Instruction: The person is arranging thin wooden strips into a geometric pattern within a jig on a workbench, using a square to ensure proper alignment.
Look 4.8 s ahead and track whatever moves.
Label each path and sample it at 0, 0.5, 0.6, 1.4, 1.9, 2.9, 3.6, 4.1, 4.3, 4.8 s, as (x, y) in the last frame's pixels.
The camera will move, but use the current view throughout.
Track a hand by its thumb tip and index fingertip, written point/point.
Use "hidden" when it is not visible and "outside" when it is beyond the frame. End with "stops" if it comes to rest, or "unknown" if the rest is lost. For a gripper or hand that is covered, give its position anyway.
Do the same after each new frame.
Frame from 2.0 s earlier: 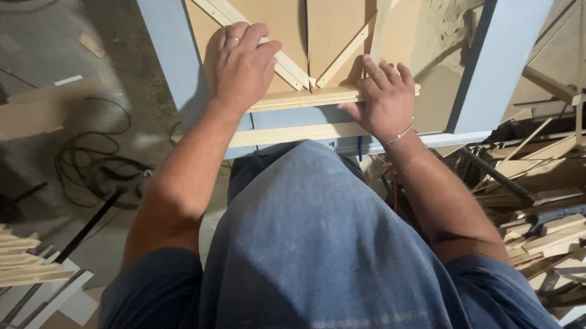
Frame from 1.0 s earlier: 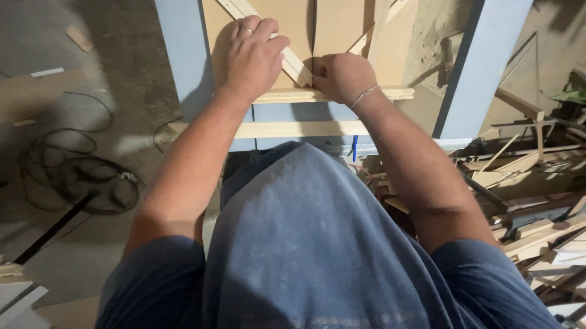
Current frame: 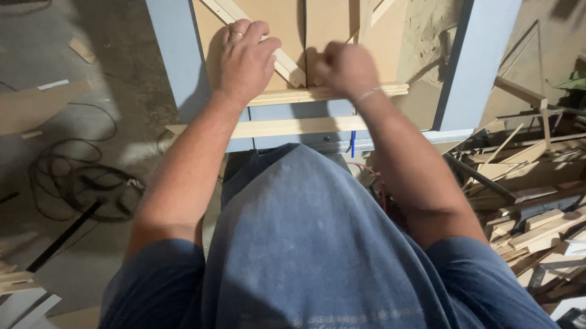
MDF miter sled with V-shaped fences: (304, 32) (307, 37) (307, 38) (306, 39) (306, 40) (308, 26) (309, 14) stops
short thin wooden strip: (256, 40) (258, 41) (259, 41) (259, 42) (259, 43) (250, 27) (255, 12) (253, 10) stops
medium mitered wooden strip: (365, 20) (366, 27) (366, 29) (368, 32) (367, 33) (372, 18) (374, 5) stops
left hand: (271, 56)/(276, 46) (272, 54)/(279, 45) (271, 56)/(278, 47) (271, 56)/(279, 46) (271, 56)/(280, 45) (271, 48)/(281, 40) (271, 32)/(281, 20) (271, 29)/(278, 18) stops
right hand: (311, 51)/(325, 73) (356, 60)/(369, 60) (357, 60)/(370, 62) (365, 62)/(370, 67) (363, 61)/(369, 66) (329, 101)/(334, 61) (330, 85)/(335, 44) stops

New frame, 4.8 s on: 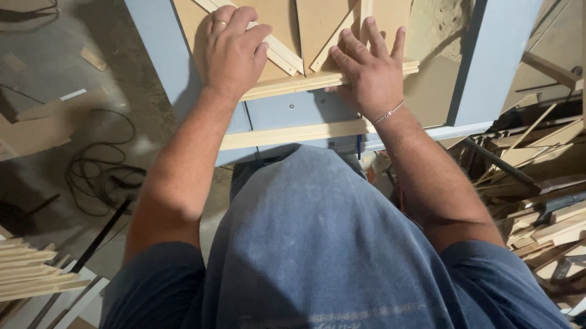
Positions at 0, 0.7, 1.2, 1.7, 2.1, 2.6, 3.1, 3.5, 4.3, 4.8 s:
short thin wooden strip: (243, 23) (247, 19) (267, 21) (213, 24) (215, 124) (256, 136) (256, 145) (264, 145) stops
medium mitered wooden strip: (366, 11) (366, 4) (365, 3) (365, 3) outside outside (384, 1) (380, 10) outside (362, 14)
left hand: (259, 42)/(270, 31) (259, 35)/(265, 23) (259, 20)/(265, 4) (258, 66)/(268, 62) (277, 138)/(285, 138) (291, 145)/(296, 149) (290, 136)/(283, 139) (312, 94)/(306, 93) (280, 112)/(260, 105) (276, 118)/(256, 109)
right hand: (325, 90)/(331, 50) (324, 83)/(331, 41) (328, 73)/(331, 33) (322, 118)/(334, 78) (353, 35)/(369, 15) outside (355, 30)/(374, 39) (340, 56)/(346, 61) (349, 24)/(333, 23) (331, 54)/(324, 52)

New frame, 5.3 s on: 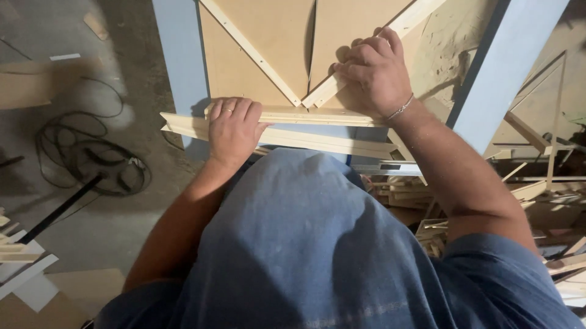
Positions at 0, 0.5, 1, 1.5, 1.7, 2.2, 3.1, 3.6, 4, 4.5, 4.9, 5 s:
MDF miter sled with V-shaped fences: (312, 41) (313, 27) (315, 10) (313, 8) (314, 35) (309, 56) (314, 53) (314, 53) (314, 53) (314, 53) (306, 68) (306, 67)
medium mitered wooden strip: (374, 48) (367, 36) (375, 18) (378, 13) (379, 36) (374, 54) (366, 63) (368, 62) (384, 51) (365, 63) (363, 69) (363, 68)
left hand: (274, 128)/(255, 114) (278, 111)/(255, 95) (277, 98)/(253, 84) (275, 94)/(256, 81) (275, 118)/(254, 111) (289, 126)/(278, 118) (299, 110)/(296, 116) (298, 109)/(288, 101) (316, 117)/(308, 114) (279, 102)/(276, 99) (267, 133)/(254, 125) (267, 133)/(253, 125)
right hand: (337, 73)/(332, 66) (340, 46)/(333, 44) (343, 35)/(338, 28) (340, 33)/(339, 28) (333, 60)/(336, 58) (336, 79)/(334, 77) (349, 71)/(342, 63) (350, 75)/(345, 68) (345, 77)/(343, 74) (338, 79)/(331, 71) (324, 80)/(326, 85) (323, 77)/(325, 84)

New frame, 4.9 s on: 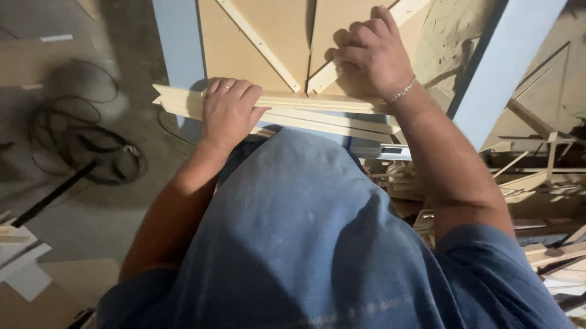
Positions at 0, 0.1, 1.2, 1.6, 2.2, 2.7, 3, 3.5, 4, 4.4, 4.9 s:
MDF miter sled with V-shaped fences: (311, 35) (311, 33) (312, 21) (311, 21) (312, 21) (312, 18) (312, 19) (313, 18) (314, 17) (314, 17) (316, 6)
medium mitered wooden strip: (371, 38) (371, 36) (359, 27) (354, 26) (353, 24) (354, 21) (354, 23) (353, 21) (352, 20) (352, 21) (353, 8)
left hand: (268, 109)/(255, 98) (269, 109)/(254, 99) (271, 93)/(253, 78) (271, 90)/(253, 73) (273, 87)/(253, 68) (272, 87)/(252, 69) (272, 88)/(252, 69) (272, 85)/(252, 66) (272, 82)/(252, 63) (273, 82)/(252, 62) (275, 72)/(253, 54)
right hand: (329, 51)/(331, 55) (328, 47)/(330, 54) (336, 29)/(335, 29) (341, 18)/(341, 27) (349, 25)/(341, 23) (341, 16)/(339, 17) (342, 23)/(337, 17) (340, 19)/(342, 18) (335, 17)/(360, 20) (339, 14)/(359, 18) (338, 5)/(359, 5)

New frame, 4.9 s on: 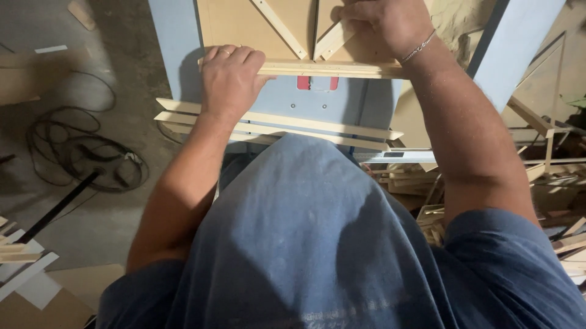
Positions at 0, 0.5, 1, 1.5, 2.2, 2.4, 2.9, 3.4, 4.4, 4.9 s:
MDF miter sled with V-shaped fences: (316, 18) (319, 1) (316, 13) stops
medium mitered wooden strip: (353, 20) (369, 8) (388, 26) (383, 112) (341, 187) (335, 209) (145, 222) (151, 222) (96, 213) (122, 253)
long mitered wooden strip: (272, 131) (272, 131) (272, 131) (272, 131) (272, 131) (272, 131) (272, 131) (280, 117) (293, 217) (299, 236)
left hand: (277, 83)/(255, 68) (278, 79)/(258, 67) (250, 164)/(248, 164) (248, 139)/(249, 128) (262, 134)/(262, 126) (268, 175)/(269, 172) (57, 253)/(84, 229) (108, 211)/(140, 207) (87, 218)/(84, 188) (94, 258)/(99, 227)
right hand: (337, 18)/(358, 18) (342, 12)/(342, 15) (355, 75)/(345, 60) (341, 113)/(337, 113) (309, 175)/(304, 168) (298, 194)/(295, 182) (260, 201)/(271, 191) (284, 128)/(285, 118) (291, 230)/(295, 213) (299, 245)/(300, 230)

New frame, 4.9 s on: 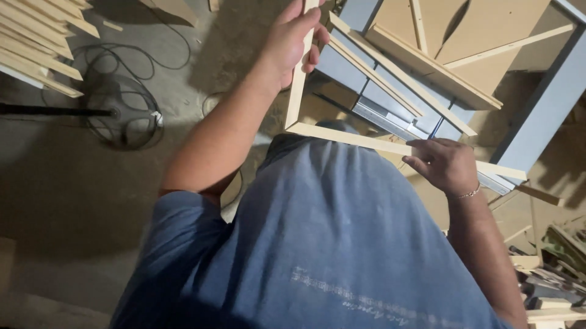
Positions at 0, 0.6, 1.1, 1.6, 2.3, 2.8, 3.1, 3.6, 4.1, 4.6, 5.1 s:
MDF miter sled with V-shaped fences: (455, 23) (455, 23) (455, 23) (455, 23) (455, 23) outside outside outside (464, 4) stops
short thin wooden strip: (374, 75) (374, 75) (374, 75) (374, 75) (374, 75) (374, 75) (374, 75) (374, 75) (374, 75) (412, 52) (427, 54)
medium mitered wooden strip: (305, 46) (301, 57) (306, 49) (315, 40) (321, 1) outside outside outside outside outside (340, 2)
long mitered wooden strip: (403, 76) (403, 76) (403, 76) (403, 76) (403, 76) (403, 76) (403, 76) (403, 76) (403, 76) (444, 71) (467, 74)
long mitered wooden strip: (407, 151) (404, 147) (406, 142) (412, 133) (478, 103) (489, 79) (493, 73) (496, 72) (416, 113) (455, 94) (464, 101)
left hand: (316, 12)/outside (313, 18)/(323, 12) (318, 27)/(323, 27) (305, 87)/(302, 92) (319, 37)/(316, 47) (337, 13)/(335, 22) (337, 15)/(335, 25) (332, 13)/(331, 18) (328, 9)/(331, 16) (338, 15)/(336, 19) (339, 23)/(330, 21)
right hand: (405, 159)/(411, 146) (402, 157)/(409, 141) (407, 153)/(413, 138) (400, 137)/(407, 125) (467, 103)/(476, 95) (480, 83)/(495, 75) (485, 77)/(498, 71) (488, 75)/(502, 66) (410, 107)/(419, 92) (455, 86)/(452, 82) (459, 94)/(459, 85)

